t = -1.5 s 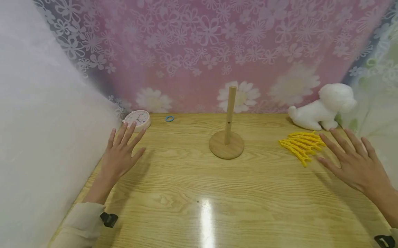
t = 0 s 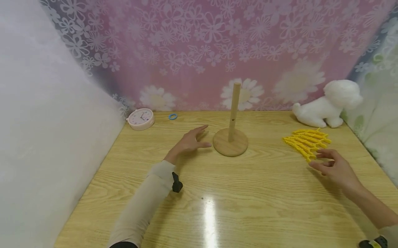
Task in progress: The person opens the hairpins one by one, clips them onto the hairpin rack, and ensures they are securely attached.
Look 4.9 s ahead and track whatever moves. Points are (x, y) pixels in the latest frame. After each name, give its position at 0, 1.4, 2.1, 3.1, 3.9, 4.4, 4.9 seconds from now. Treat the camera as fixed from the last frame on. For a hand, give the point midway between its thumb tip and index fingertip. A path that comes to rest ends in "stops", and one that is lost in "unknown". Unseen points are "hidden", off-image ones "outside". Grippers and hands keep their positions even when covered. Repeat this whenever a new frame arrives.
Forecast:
yellow hairpin: (300, 149) (294, 152) (271, 138) (237, 136) (233, 139) stops
left hand: (213, 135) (224, 141) stops
right hand: (316, 157) (307, 155) (283, 139) (250, 136) (244, 139) (244, 138) (250, 135)

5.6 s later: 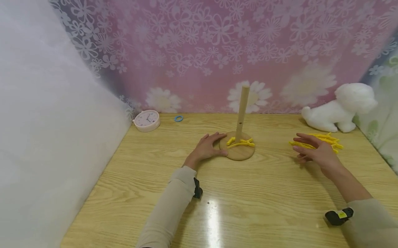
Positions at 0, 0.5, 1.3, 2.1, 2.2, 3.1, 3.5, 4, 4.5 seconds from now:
yellow hairpin: (308, 149) (308, 149) (299, 150) (297, 151) (296, 152) (269, 137) (256, 136) (244, 137) (241, 138)
right hand: (298, 140) (319, 150) (312, 153) (308, 152) (306, 151) (282, 139) (271, 137) (259, 136) (254, 137)

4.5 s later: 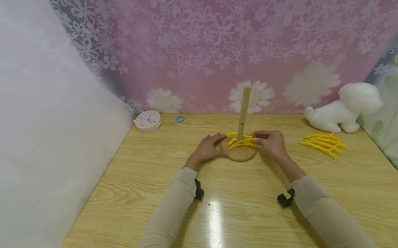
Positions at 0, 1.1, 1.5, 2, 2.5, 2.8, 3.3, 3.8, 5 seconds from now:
yellow hairpin: (319, 147) (319, 147) (319, 147) (319, 147) (319, 147) (319, 147) (318, 147) (311, 147) (306, 150)
right hand: (256, 138) (255, 139) (258, 138) (286, 142) (321, 147) (333, 149) (333, 150) (324, 150) (316, 152)

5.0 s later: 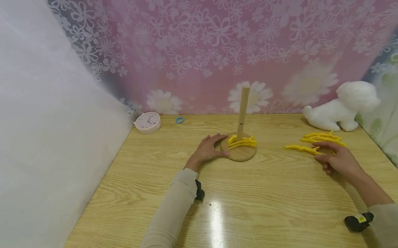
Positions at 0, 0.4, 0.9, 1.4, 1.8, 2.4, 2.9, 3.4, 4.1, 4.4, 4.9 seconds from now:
yellow hairpin: (304, 149) (299, 143) (278, 134) (259, 133) (247, 135) (243, 137) stops
right hand: (315, 151) (312, 145) (291, 135) (274, 135) (261, 134) (256, 134) (255, 136) (254, 135) (269, 136) (289, 137) (319, 140)

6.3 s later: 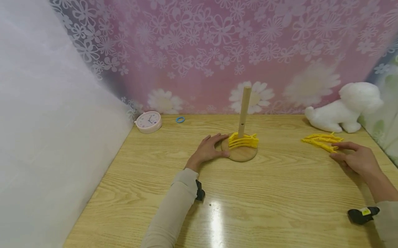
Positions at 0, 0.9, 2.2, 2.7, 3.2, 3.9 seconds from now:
yellow hairpin: (321, 145) (300, 136) (253, 133) (246, 133) stops
right hand: (334, 148) (314, 138) (267, 131) (260, 130) stops

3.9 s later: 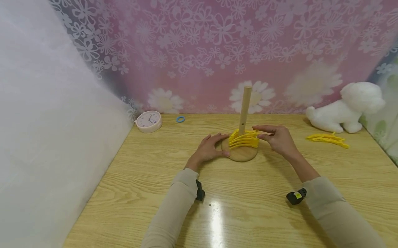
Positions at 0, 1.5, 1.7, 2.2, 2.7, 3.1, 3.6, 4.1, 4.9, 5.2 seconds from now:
yellow hairpin: (330, 141) (330, 141) (330, 141) (330, 141) (327, 143) (326, 143) (324, 144) (306, 138) (282, 127) (269, 126)
right hand: (259, 131) (314, 137) (324, 137) (338, 138) (340, 140) (337, 145) (337, 147) (319, 141) (297, 129) (284, 126)

